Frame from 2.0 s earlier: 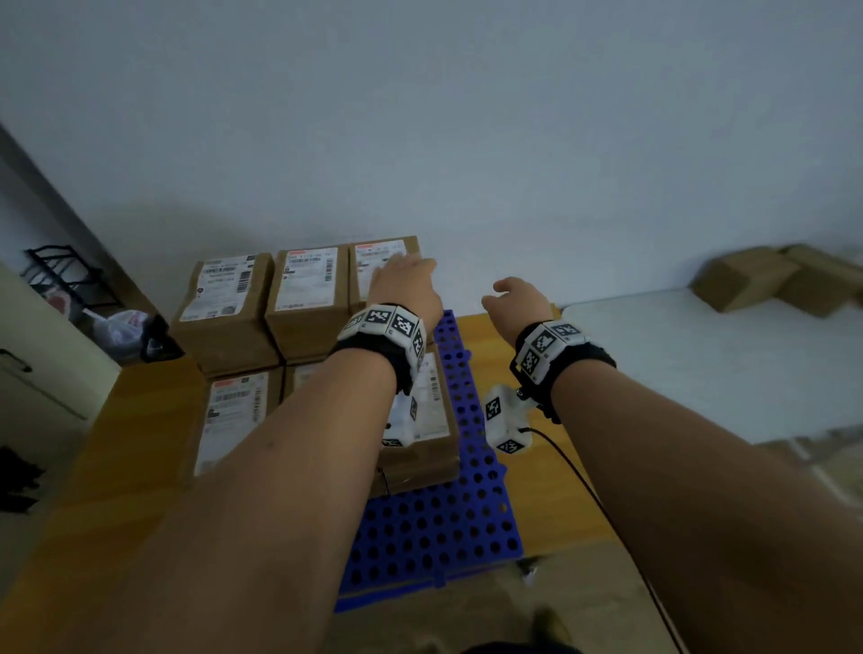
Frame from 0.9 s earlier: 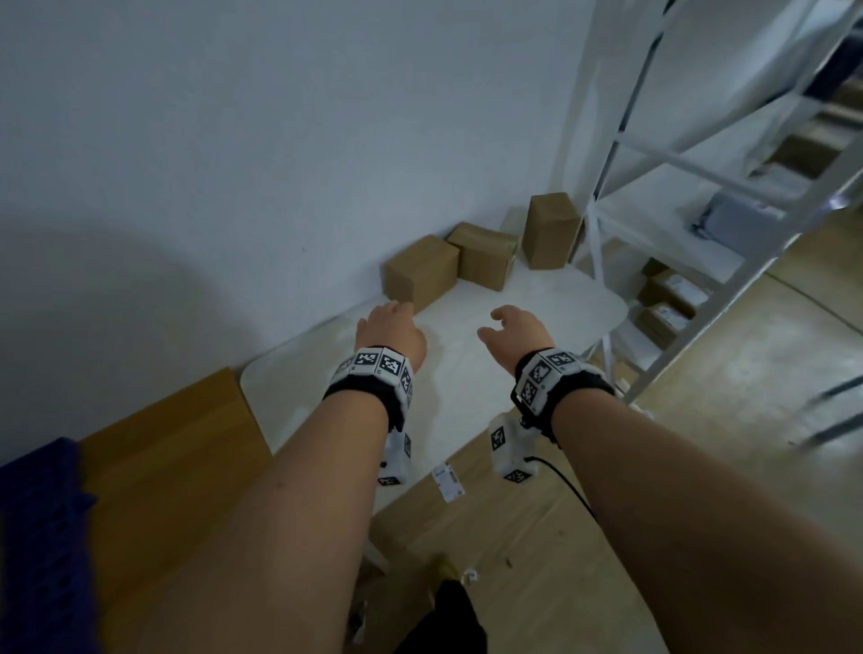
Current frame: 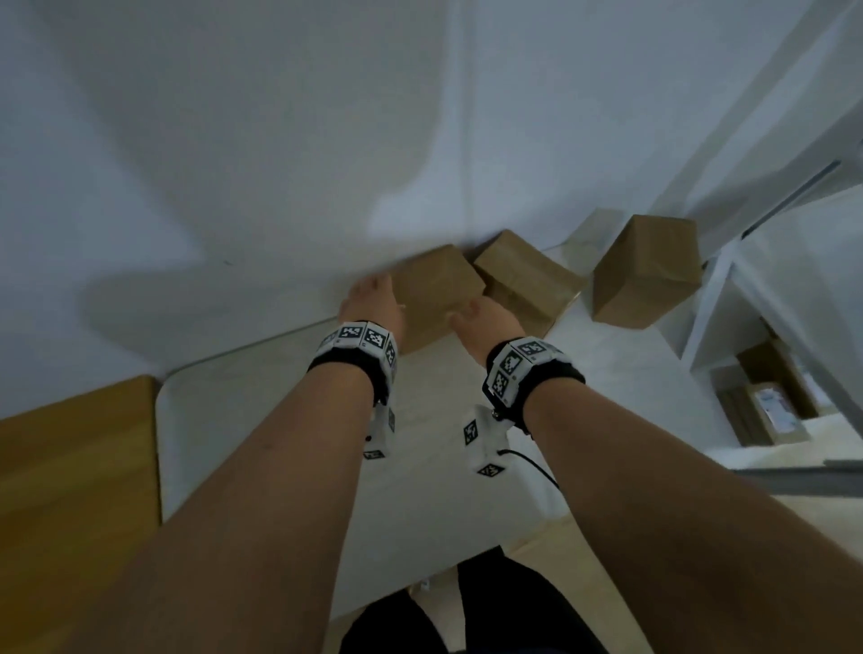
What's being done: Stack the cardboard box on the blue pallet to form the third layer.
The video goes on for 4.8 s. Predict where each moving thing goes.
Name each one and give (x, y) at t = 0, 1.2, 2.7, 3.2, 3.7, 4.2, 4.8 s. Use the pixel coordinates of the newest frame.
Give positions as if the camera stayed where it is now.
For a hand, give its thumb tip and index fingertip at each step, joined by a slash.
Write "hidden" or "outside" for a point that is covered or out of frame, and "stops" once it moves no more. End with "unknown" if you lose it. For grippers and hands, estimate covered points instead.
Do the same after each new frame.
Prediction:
cardboard box with white shipping label: (431, 294) (455, 340) (374, 517) outside outside hidden hidden
left hand: (399, 303)/(381, 275) (423, 355)/(410, 355) (346, 541)/(334, 555) outside unknown
right hand: (451, 317)/(460, 320) (483, 327)/(483, 354) (381, 521)/(397, 517) outside unknown

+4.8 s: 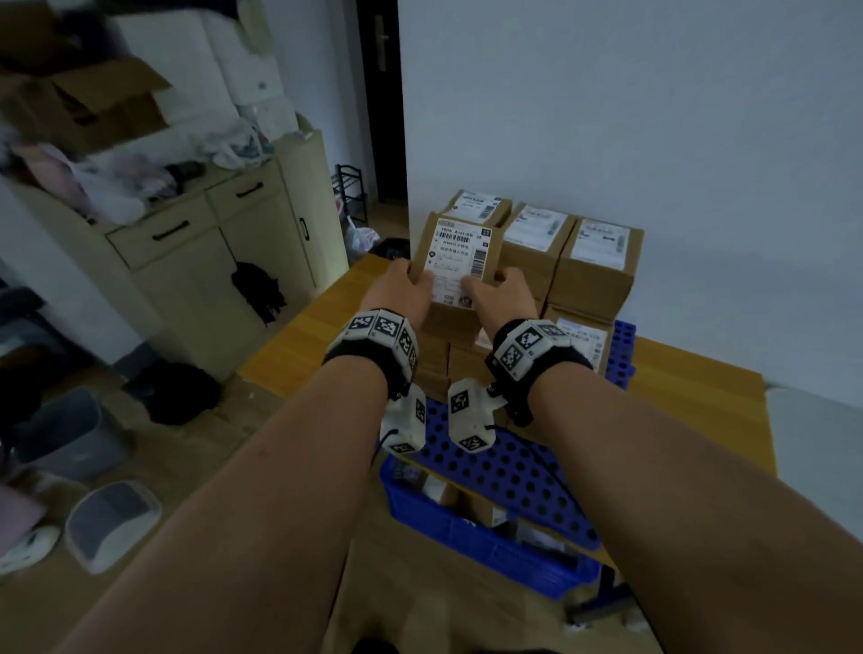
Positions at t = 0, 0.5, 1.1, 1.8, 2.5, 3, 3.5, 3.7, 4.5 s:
cardboard box with white shipping label: (456, 264) (440, 268) (436, 270) stops
left hand: (427, 267)/(417, 272) (408, 259)/(402, 259) (409, 255)/(403, 280) (417, 258)/(409, 280) (567, 286)/(562, 260) outside outside outside outside
right hand: (467, 274)/(495, 274) (442, 275)/(470, 272) (428, 266)/(459, 280) (444, 267)/(480, 286) (610, 349)/(624, 359) outside outside outside outside

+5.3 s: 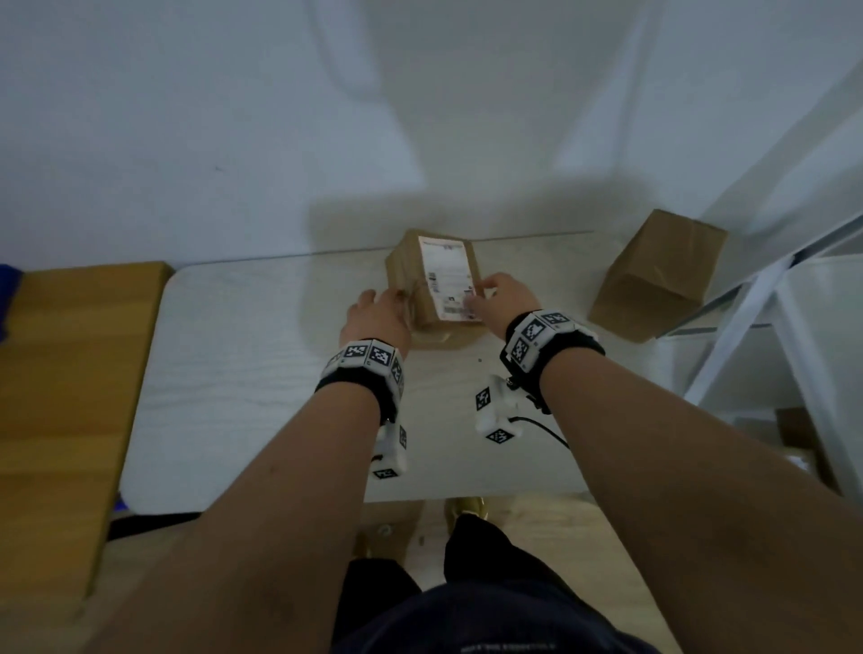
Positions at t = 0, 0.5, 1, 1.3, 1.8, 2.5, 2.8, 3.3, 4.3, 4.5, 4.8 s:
cardboard box with red-logo shipping label: (434, 283) (398, 323) (360, 358) (348, 370) (94, 441) outside outside outside outside outside outside
left hand: (393, 313)/(394, 290) (362, 317)/(341, 275) (335, 352)/(303, 370) (322, 377)/(316, 406) (16, 490)/(39, 501) outside outside outside outside outside outside
right hand: (469, 296)/(482, 288) (420, 329)/(419, 307) (380, 326)/(416, 316) (350, 371)/(370, 377) (81, 462)/(122, 460) outside outside outside outside outside outside

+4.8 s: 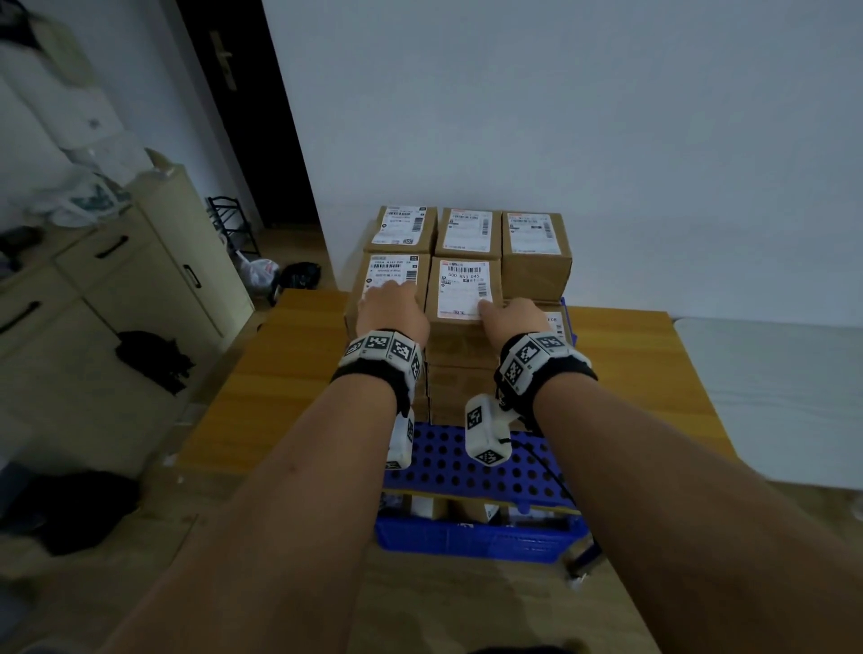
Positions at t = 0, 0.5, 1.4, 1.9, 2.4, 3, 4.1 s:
left hand: (410, 300)/(412, 301) (507, 289)/(507, 263) outside outside outside outside outside
right hand: (486, 302)/(495, 324) (590, 320)/(591, 348) outside outside outside outside outside

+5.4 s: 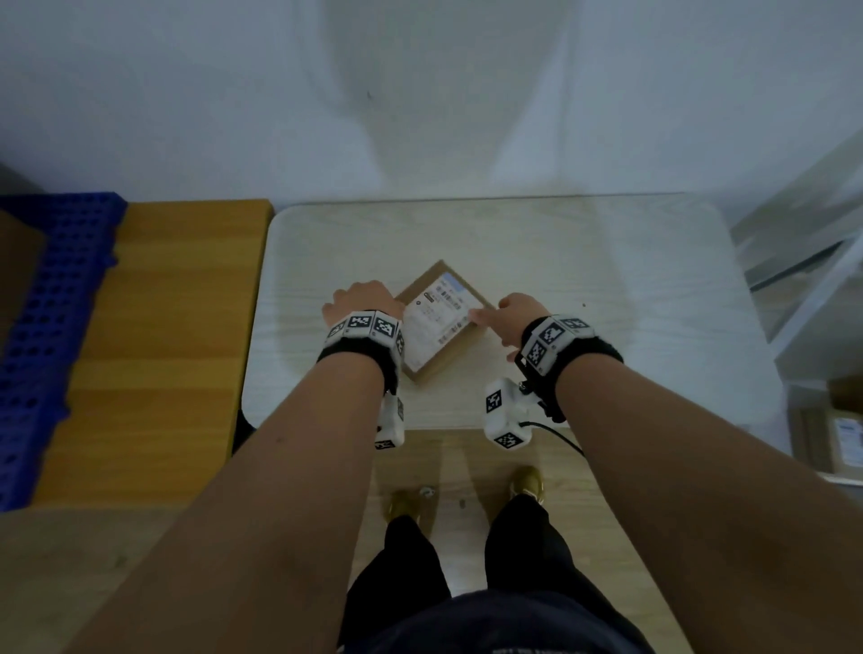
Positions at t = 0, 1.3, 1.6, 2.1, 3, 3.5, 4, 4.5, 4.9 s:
cardboard box with blue-marked shipping label: (440, 318) (99, 376) outside outside outside outside outside outside outside
left hand: (398, 300)/(377, 307) (10, 454)/outside outside outside outside outside outside outside outside
right hand: (466, 308)/(497, 309) (65, 423)/(129, 377) outside outside outside outside outside outside outside

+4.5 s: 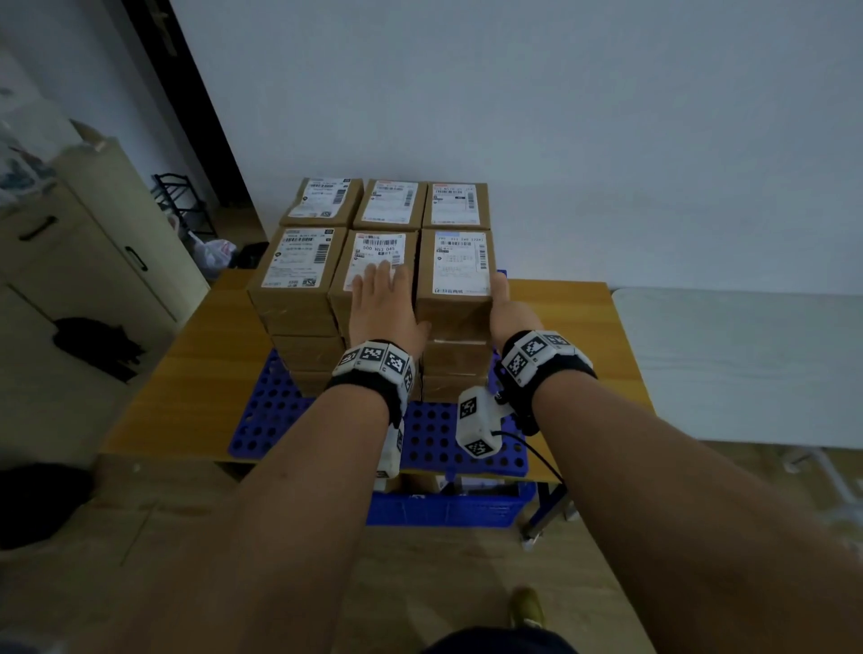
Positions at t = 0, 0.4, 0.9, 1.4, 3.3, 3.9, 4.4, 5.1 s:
left hand: (424, 319)/(400, 262) (369, 334)/(363, 296) (321, 318)/(255, 288) (363, 306)/(322, 258) unknown
right hand: (501, 272)/(487, 322) (500, 344)/(500, 352) (458, 300)/(495, 283) (474, 283)/(500, 281) (450, 202)/(461, 208) unknown

